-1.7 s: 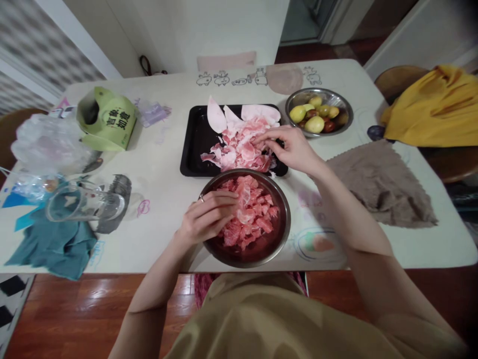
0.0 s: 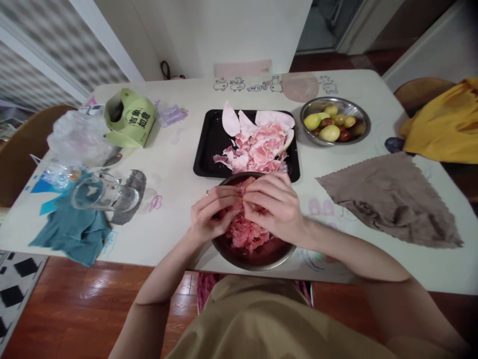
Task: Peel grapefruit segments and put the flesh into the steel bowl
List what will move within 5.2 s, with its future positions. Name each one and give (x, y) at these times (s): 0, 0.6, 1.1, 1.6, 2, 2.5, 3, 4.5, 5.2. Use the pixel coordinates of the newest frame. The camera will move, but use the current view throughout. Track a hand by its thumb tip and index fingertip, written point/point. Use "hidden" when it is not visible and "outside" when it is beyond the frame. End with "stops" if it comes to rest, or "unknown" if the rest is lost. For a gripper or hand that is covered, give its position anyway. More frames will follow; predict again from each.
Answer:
pink grapefruit segment: (236, 204) (230, 202) (234, 202) (239, 202) (236, 204) (235, 203) (234, 201) (257, 176) (253, 184)
left hand: (241, 209)/(243, 204) (241, 211)/(235, 201) (241, 209)/(236, 197) (241, 210)/(240, 201) (242, 211)/(237, 203) (240, 209)/(233, 199) (240, 209)/(234, 197) (261, 185)/(264, 165) (263, 195)/(260, 179)
right hand: (247, 201)/(244, 206) (246, 207)/(245, 211) (262, 198)/(260, 204) (256, 200)/(250, 193) (253, 200)/(247, 201) (263, 201)/(250, 210) (268, 197)/(265, 210) (267, 187)/(270, 184) (270, 183)/(267, 190)

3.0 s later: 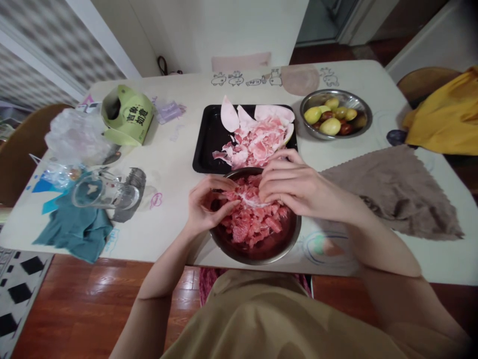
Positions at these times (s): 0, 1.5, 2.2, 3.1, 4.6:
pink grapefruit segment: (233, 196) (256, 171) (252, 179) (254, 180) (228, 161)
left hand: (240, 205)/(233, 192) (259, 179)/(262, 160) (263, 190)/(259, 173) (259, 187)/(252, 177) (243, 171)/(229, 150)
right hand: (267, 192)/(265, 205) (266, 182)/(269, 178) (269, 177)/(266, 185) (283, 166)/(283, 176) (259, 183)/(256, 185)

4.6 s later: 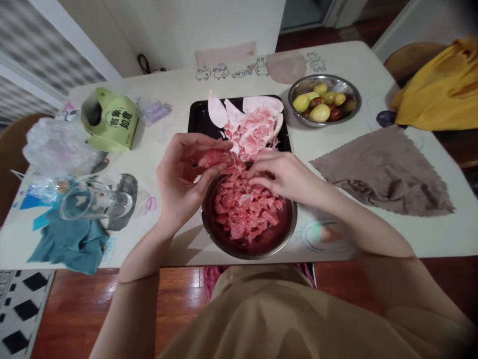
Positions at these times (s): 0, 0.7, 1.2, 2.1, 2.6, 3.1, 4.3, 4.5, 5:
pink grapefruit segment: (214, 159) (216, 158) (221, 160) (233, 170) (244, 177) (240, 179) (240, 185) (242, 180) (245, 178)
left hand: (231, 167)/(214, 147) (234, 167)/(217, 147) (235, 167)/(225, 148) (235, 179)/(233, 158) (231, 184)/(250, 177) (230, 184)/(244, 174) (244, 196)/(234, 177) (248, 193)/(232, 171) (247, 188)/(243, 170)
right hand: (251, 178)/(249, 181) (261, 148)/(260, 149) (243, 173)/(240, 158) (260, 167)/(254, 160) (263, 172)/(258, 176) (262, 175)/(260, 176) (270, 175)/(268, 173) (259, 191)/(262, 164) (257, 181)/(252, 165)

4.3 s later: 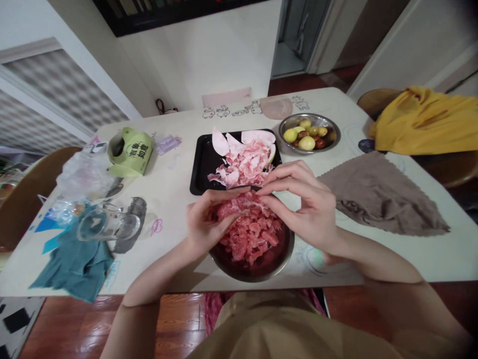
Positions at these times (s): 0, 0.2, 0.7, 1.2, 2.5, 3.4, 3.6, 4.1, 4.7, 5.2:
left hand: (243, 215)/(234, 199) (246, 212)/(232, 194) (245, 209)/(241, 193) (244, 209)/(235, 203) (241, 209)/(236, 204) (237, 209)/(237, 203) (239, 206)/(238, 201) (241, 202)/(242, 190) (247, 205)/(250, 193) (250, 215)/(251, 203)
right hand: (262, 197)/(260, 196) (254, 211)/(255, 189) (253, 203)/(248, 189) (254, 204)/(244, 191) (251, 205)/(242, 195) (261, 206)/(251, 195) (258, 206)/(251, 193) (254, 211)/(248, 191) (260, 208)/(251, 201) (256, 210)/(254, 208)

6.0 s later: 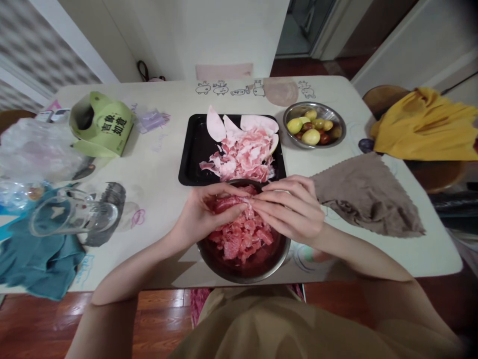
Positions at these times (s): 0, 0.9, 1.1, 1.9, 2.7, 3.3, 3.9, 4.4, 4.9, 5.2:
pink grapefruit segment: (233, 203) (237, 206) (234, 207) (235, 218) (239, 212) (237, 207) (233, 191) (230, 193) (230, 200) (229, 201)
left hand: (249, 208)/(249, 196) (255, 216)/(253, 194) (253, 218)/(250, 194) (252, 230)/(249, 219) (253, 224)/(255, 198) (250, 220)/(252, 198) (242, 198)/(239, 181) (238, 197)/(234, 179) (241, 206)/(237, 188) (241, 207)/(235, 189)
right hand: (258, 208)/(251, 205) (258, 206)/(250, 203) (257, 207)/(249, 203) (257, 235)/(247, 227) (259, 206)/(257, 210) (273, 189)/(269, 192) (262, 151)/(248, 151) (249, 190)/(248, 188) (247, 193)/(246, 196) (247, 195)/(246, 199)

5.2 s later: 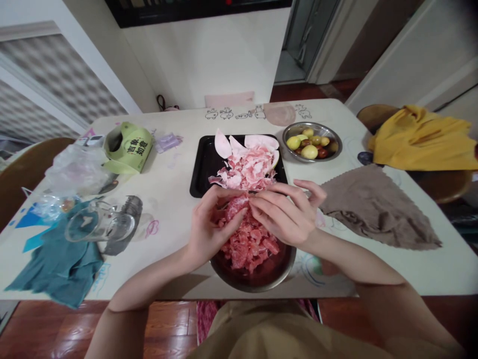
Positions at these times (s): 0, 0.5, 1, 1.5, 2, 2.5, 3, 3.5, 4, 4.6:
pink grapefruit segment: (236, 207) (238, 210) (235, 212) (233, 216) (232, 218) (233, 218) (229, 208) (232, 207) (231, 208) (236, 204)
left hand: (246, 213)/(241, 197) (246, 215)/(243, 201) (246, 215)/(249, 195) (246, 219)/(249, 198) (241, 218)/(246, 196) (240, 217)/(248, 203) (244, 214)/(235, 181) (248, 210)/(237, 180) (243, 208)/(232, 175) (239, 210)/(235, 189)
right hand: (251, 202)/(251, 206) (250, 203)/(252, 207) (251, 200)/(253, 207) (250, 205)/(252, 211) (246, 211)/(248, 216) (252, 206)/(253, 210) (265, 187)/(263, 189) (263, 171)/(250, 172) (242, 210)/(234, 205) (256, 208)/(253, 205)

